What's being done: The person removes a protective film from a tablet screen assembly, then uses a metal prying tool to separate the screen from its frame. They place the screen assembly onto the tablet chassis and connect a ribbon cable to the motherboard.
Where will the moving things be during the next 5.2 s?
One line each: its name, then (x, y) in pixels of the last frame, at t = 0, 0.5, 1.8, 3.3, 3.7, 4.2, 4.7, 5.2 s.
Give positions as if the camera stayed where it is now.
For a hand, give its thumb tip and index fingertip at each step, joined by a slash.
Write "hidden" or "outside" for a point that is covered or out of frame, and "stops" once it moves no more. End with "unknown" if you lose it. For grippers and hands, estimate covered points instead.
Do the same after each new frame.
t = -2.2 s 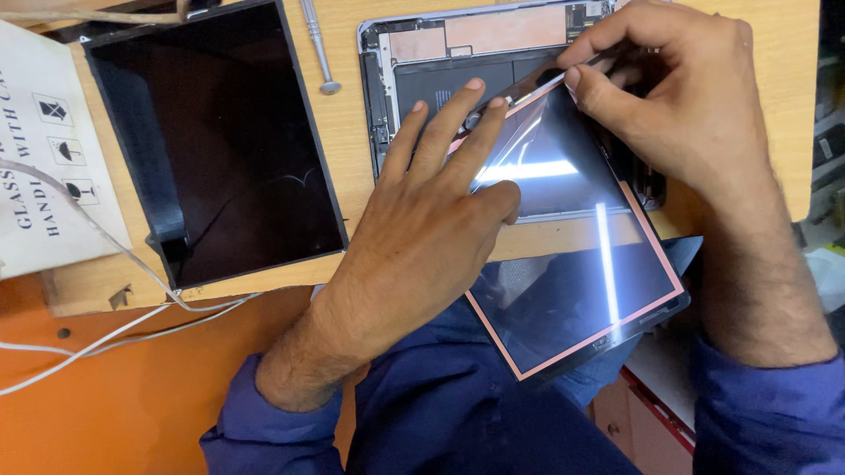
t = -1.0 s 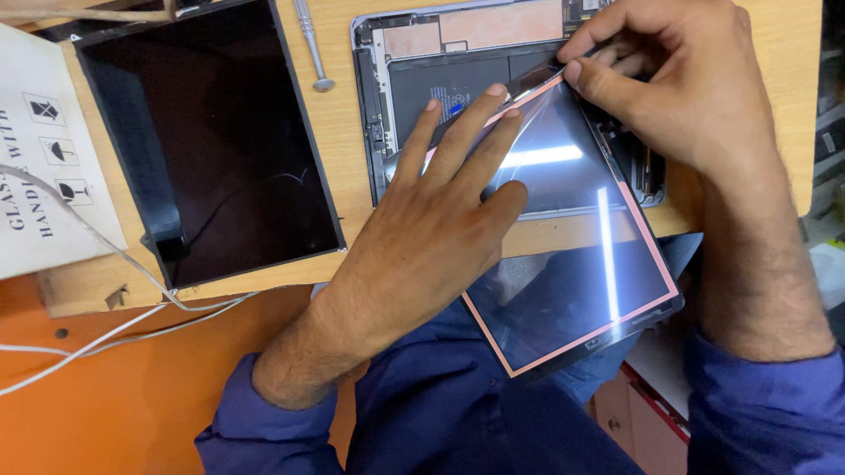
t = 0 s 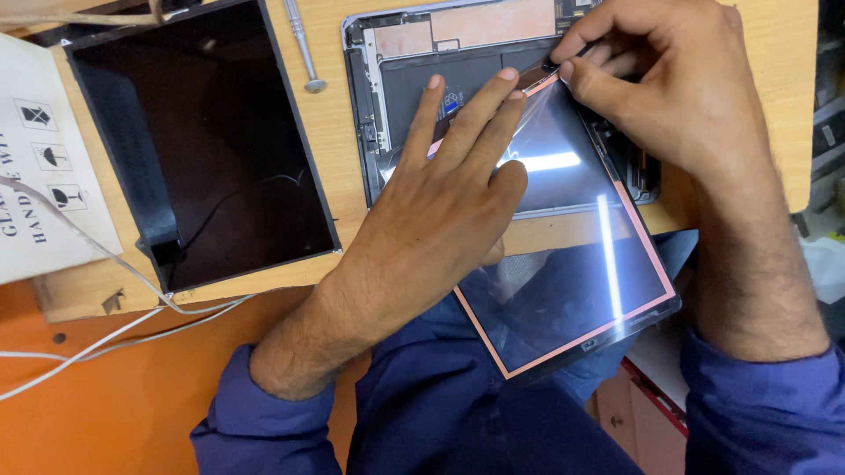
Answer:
tablet touchscreen glass with pink border: (532, 222) (532, 221) (532, 221) (536, 231) (560, 234) (588, 286) (585, 302) (587, 295)
left hand: (489, 201)/(482, 195) (492, 203)/(481, 180) (496, 219)/(479, 217) (487, 211)/(478, 169) (516, 224)/(499, 190) (457, 228)/(421, 178) (476, 249)/(456, 182) (471, 238)/(453, 177)
right hand: (570, 65)/(563, 44) (591, 69)/(584, 32) (575, 123)/(554, 78) (704, 129)/(747, 80) (649, 317)/(655, 264) (676, 316)/(673, 275) (681, 331)/(675, 300) (674, 324)/(670, 296)

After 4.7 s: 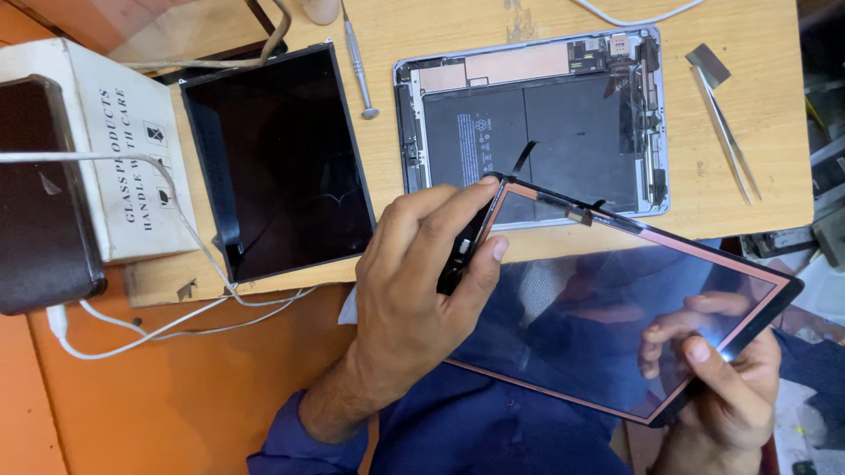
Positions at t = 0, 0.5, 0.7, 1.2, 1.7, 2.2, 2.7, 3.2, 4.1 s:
tablet touchscreen glass with pink border: (601, 303) (603, 298) (590, 287) (592, 284) (593, 288) (581, 281) (573, 260) (544, 231) (532, 230)
small flat metal blade: (709, 65) (709, 65) (709, 65) (709, 65) (709, 65) (709, 65) (709, 65) (709, 65) (779, 195)
left hand: (501, 242)/(486, 183) (498, 235)/(484, 182) (484, 210)/(463, 168) (481, 190)/(479, 174) (493, 214)/(489, 205) (505, 213)/(517, 200) (543, 197)/(549, 146) (522, 316)/(551, 270) (501, 295)/(497, 268)
right hand: (700, 345)/(695, 316) (694, 338)/(690, 313) (680, 325)/(678, 299) (668, 328)/(673, 303) (674, 322)/(680, 302) (672, 280)/(679, 236) (661, 255)/(673, 203) (679, 199)/(715, 164) (791, 232)/(790, 194)

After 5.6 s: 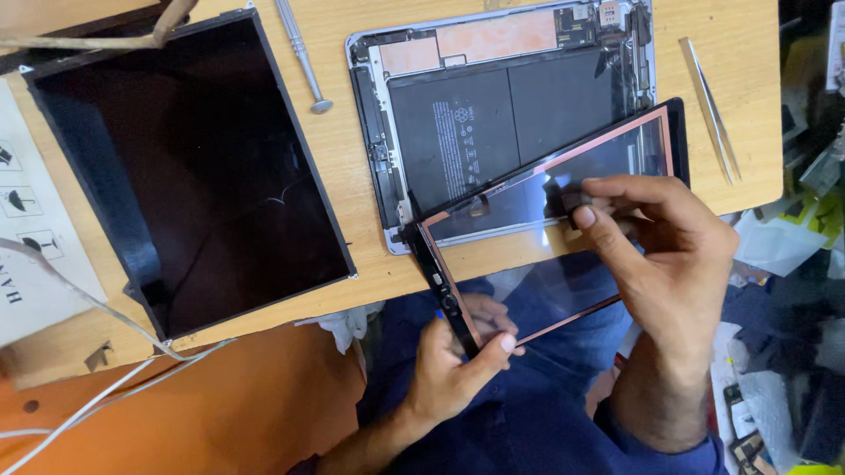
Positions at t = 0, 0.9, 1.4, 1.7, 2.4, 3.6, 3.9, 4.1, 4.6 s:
tablet touchscreen glass with pink border: (549, 231) (585, 229) (584, 226) (585, 228) (587, 226) (575, 247) (601, 230) (652, 225) (675, 217)
small flat metal blade: (573, 202) (563, 206) (558, 202) (557, 204) (557, 208) (742, 42) stops
left hand: (506, 340)/(495, 310) (527, 331)/(521, 315) (528, 333)/(517, 295) (528, 333)/(518, 297) (531, 332)/(519, 298) (524, 331)/(510, 292) (547, 331)/(532, 289) (577, 343)/(557, 297) (485, 352)/(475, 329)
right hand: (584, 211)/(598, 181) (575, 200)/(591, 184) (570, 196)/(584, 181) (566, 200)/(581, 187) (565, 202)/(580, 189) (820, 111)/(835, 86) (764, 302)/(713, 265) (744, 352)/(671, 268) (798, 304)/(691, 249)

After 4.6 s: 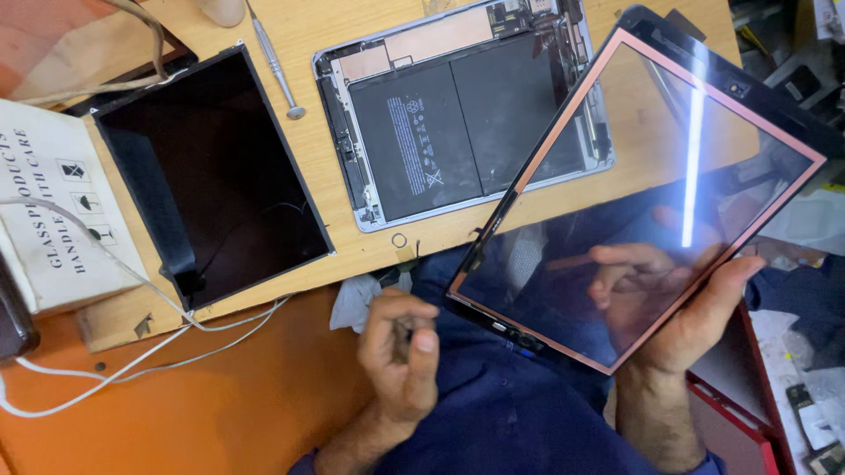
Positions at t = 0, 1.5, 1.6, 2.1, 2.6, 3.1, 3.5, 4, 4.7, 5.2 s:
tablet touchscreen glass with pink border: (634, 201) (588, 224) (585, 225) (567, 215) (515, 141) (457, 121) (432, 156) (432, 143) (449, 123) (478, 131)
needle-tip squeeze bottle: (220, 9) (220, 9) (220, 9) (220, 9) (220, 9) (220, 9) (220, 9) outside (622, 170) (579, 195)
left hand: (432, 322)/(432, 306) (456, 281)/(467, 268) (456, 281)/(467, 267) (453, 276)/(444, 273) (437, 245)/(421, 202) (432, 227)/(411, 213) (439, 249)/(414, 209) (446, 239)/(417, 191) (435, 224)/(423, 203) (459, 236)/(439, 197)
right hand: (760, 275)/(656, 231) (730, 197)/(627, 194) (729, 201)/(627, 200) (699, 152)/(597, 180) (570, 18)/(541, 89) (497, 43)/(504, 14) (276, 44)/outside outside (577, 194)/(608, 141) (561, 209)/(547, 164)

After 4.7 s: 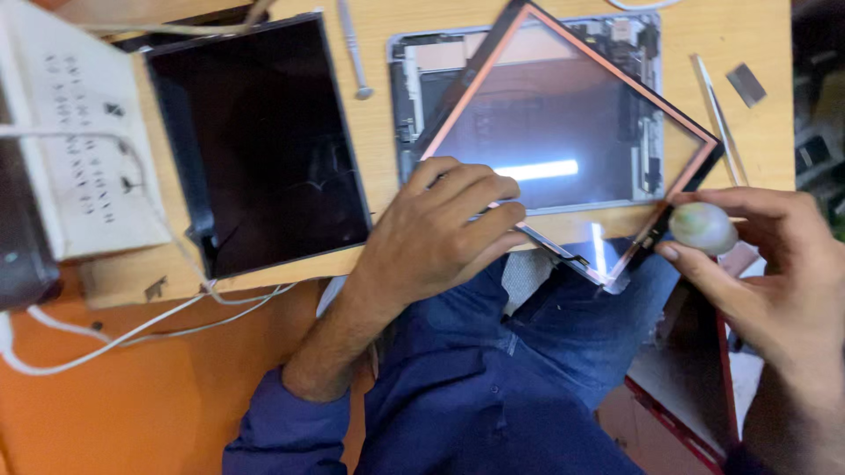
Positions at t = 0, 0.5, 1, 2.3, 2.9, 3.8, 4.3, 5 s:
tablet touchscreen glass with pink border: (565, 145) (587, 159) (587, 161) (599, 164) (603, 163) (605, 161) (608, 158) (595, 158)
needle-tip squeeze bottle: (702, 228) (662, 238) (649, 236) (675, 259) (710, 287) (735, 307) hidden hidden
metal tweezers: (720, 121) (720, 121) (720, 121) (720, 121) (720, 121) (720, 121) (720, 121) (778, 147)
left hand: (520, 242)/(514, 218) (535, 258)/(530, 216) (538, 256)/(534, 219) (540, 254)/(540, 217) (545, 250)/(542, 219) (547, 254)/(543, 218) (550, 251)/(551, 215) (541, 252)/(540, 220)
right hand: (666, 244)/(718, 201) (653, 256)/(658, 210) (654, 256)/(648, 206) (672, 270)/(673, 227) (705, 298)/(705, 255) (715, 330)/(742, 282) unknown

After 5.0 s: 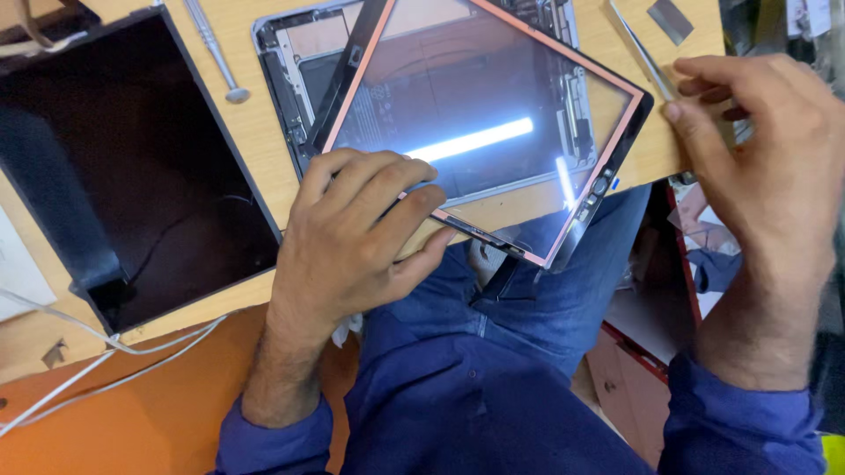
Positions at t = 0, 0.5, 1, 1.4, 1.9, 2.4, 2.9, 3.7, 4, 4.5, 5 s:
tablet touchscreen glass with pink border: (478, 112) (486, 124) (488, 135) (490, 139) (488, 142) (484, 143) (481, 146) stops
metal tweezers: (647, 61) (638, 175) (629, 287) (624, 288) (616, 285) (604, 285) (582, 278) (602, 284) (592, 282) (585, 280) (575, 273)
left hand: (448, 231)/(434, 198) (445, 229)/(435, 199) (446, 232)/(432, 202) (448, 229)/(431, 204) (445, 227)/(436, 203) (442, 227)/(433, 204) (440, 230)/(426, 208) (438, 233)/(425, 210) (439, 232)/(426, 208) (436, 232)/(426, 208) (428, 236)/(428, 210)
right hand: (687, 120)/(698, 91) (731, 160)/(763, 136) (585, 277)/(636, 275) (585, 274)/(636, 272) (583, 276)/(630, 273) (608, 286)/(625, 270) (583, 284)/(616, 271) (596, 284)/(622, 275) (585, 286)/(614, 272) (578, 288)/(611, 270) (568, 272)/(600, 256)

